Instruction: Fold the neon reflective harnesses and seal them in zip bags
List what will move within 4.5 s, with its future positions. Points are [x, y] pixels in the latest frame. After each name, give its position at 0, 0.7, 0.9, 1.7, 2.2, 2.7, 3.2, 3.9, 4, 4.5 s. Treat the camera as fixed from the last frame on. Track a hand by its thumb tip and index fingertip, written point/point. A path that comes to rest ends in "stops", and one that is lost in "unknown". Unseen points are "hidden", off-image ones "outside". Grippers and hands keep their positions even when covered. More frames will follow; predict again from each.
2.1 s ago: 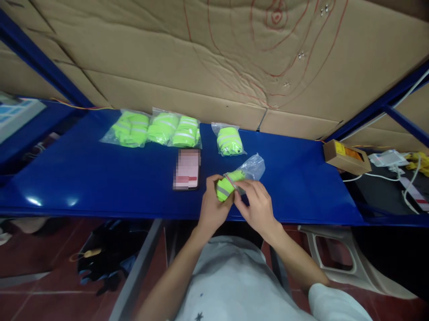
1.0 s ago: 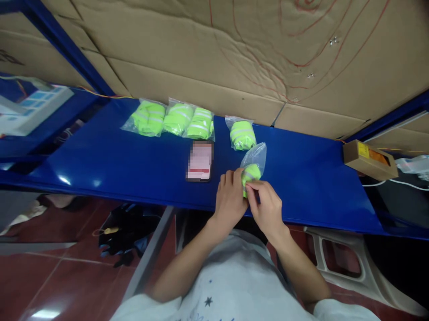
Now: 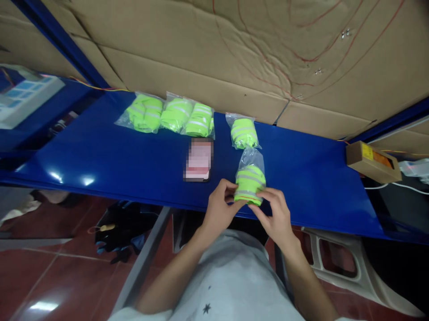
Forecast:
rolled neon reflective harness: [250, 185] [247, 178] [245, 177] [260, 186] [254, 183] [251, 188] [247, 188] stops
clear zip bag: [251, 174] [244, 177] [243, 177] [259, 186] [253, 182] [251, 187] [248, 187] stops
left hand: [248, 200]/[238, 192] [245, 211]/[246, 202] [244, 214]/[247, 202] [263, 169]/[263, 160] [246, 158]/[253, 165] [250, 165]/[255, 177] [252, 170]/[256, 181] [250, 170]/[252, 181] [248, 168]/[250, 179] [246, 166]/[248, 177]
right hand: [253, 205]/[258, 193] [258, 193]/[253, 187] [255, 192]/[250, 183] [272, 150]/[265, 153] [268, 161]/[270, 168] [265, 173]/[267, 177] [261, 176]/[262, 179] [258, 175]/[257, 178] [263, 177]/[261, 177] [267, 175]/[267, 176]

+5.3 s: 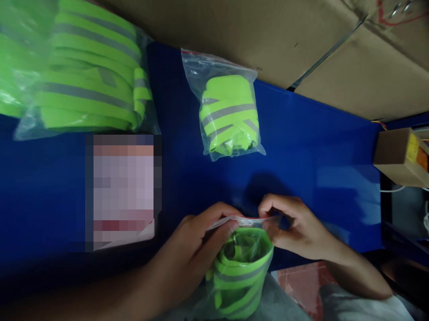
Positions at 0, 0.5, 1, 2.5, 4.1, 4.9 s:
rolled neon reflective harness: [241, 270] [243, 275] [245, 272] [253, 267] [283, 119] [285, 110]
clear zip bag: [241, 266] [242, 270] [245, 269] [252, 265] [283, 116] [285, 108]
left hand: [240, 220]/[244, 226] [243, 229]/[249, 231] [241, 221]/[245, 228] [244, 253]/[242, 257] unknown
right hand: [266, 227]/[267, 225] [259, 228]/[257, 228] [258, 228]/[258, 226] [266, 236]/[265, 234] [303, 137]/[307, 115] [281, 156]/[293, 123]

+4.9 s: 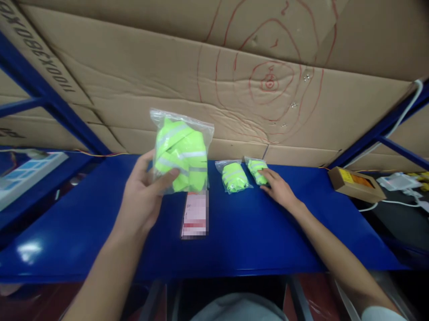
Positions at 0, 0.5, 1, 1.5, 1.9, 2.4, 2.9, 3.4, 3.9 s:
rolled neon reflective harness: [258, 170] [277, 176] [255, 171] stops
clear zip bag: [257, 169] [276, 176] [255, 170] stops
neon reflective harness with black buckle: [181, 156] [190, 157] [186, 157] [234, 182] [245, 196] [240, 196] [250, 193] [251, 197] [247, 193]
clear zip bag: [182, 152] [194, 156] [193, 153] [239, 180] [248, 197] [241, 200] [246, 204] [248, 204] [245, 201]
left hand: [182, 169]/[166, 150] [191, 166]/[181, 153] [186, 166]/[175, 152] [227, 195]/[220, 172] [239, 195]/[238, 173] [266, 213]/[254, 216] [261, 203]/[253, 216] [260, 210]/[253, 208] [234, 202]/[243, 180]
right hand: [259, 187]/[259, 173] [276, 185]/[286, 172] [244, 192]/[238, 180] [277, 167]/[263, 163] [267, 194]/[266, 197] [262, 207]/[260, 209] [264, 206]/[265, 211] [266, 197]/[272, 204] [268, 194]/[274, 193]

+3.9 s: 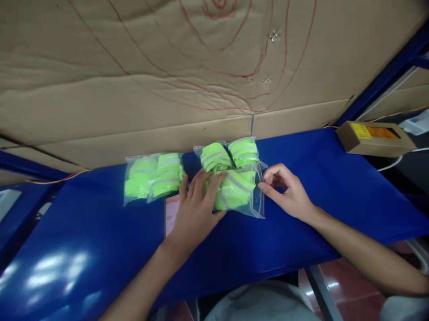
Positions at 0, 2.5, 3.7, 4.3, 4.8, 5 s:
neon reflective harness with black buckle: [233, 190] [244, 200] [263, 213] [264, 211] [270, 206] [273, 201]
clear zip bag: [239, 190] [87, 213] stops
right hand: [259, 186]/[266, 182] [263, 206]/[252, 177] [262, 177]/[259, 176] [268, 171]/[270, 178] [279, 163]/[282, 170] [294, 153]/[299, 161]

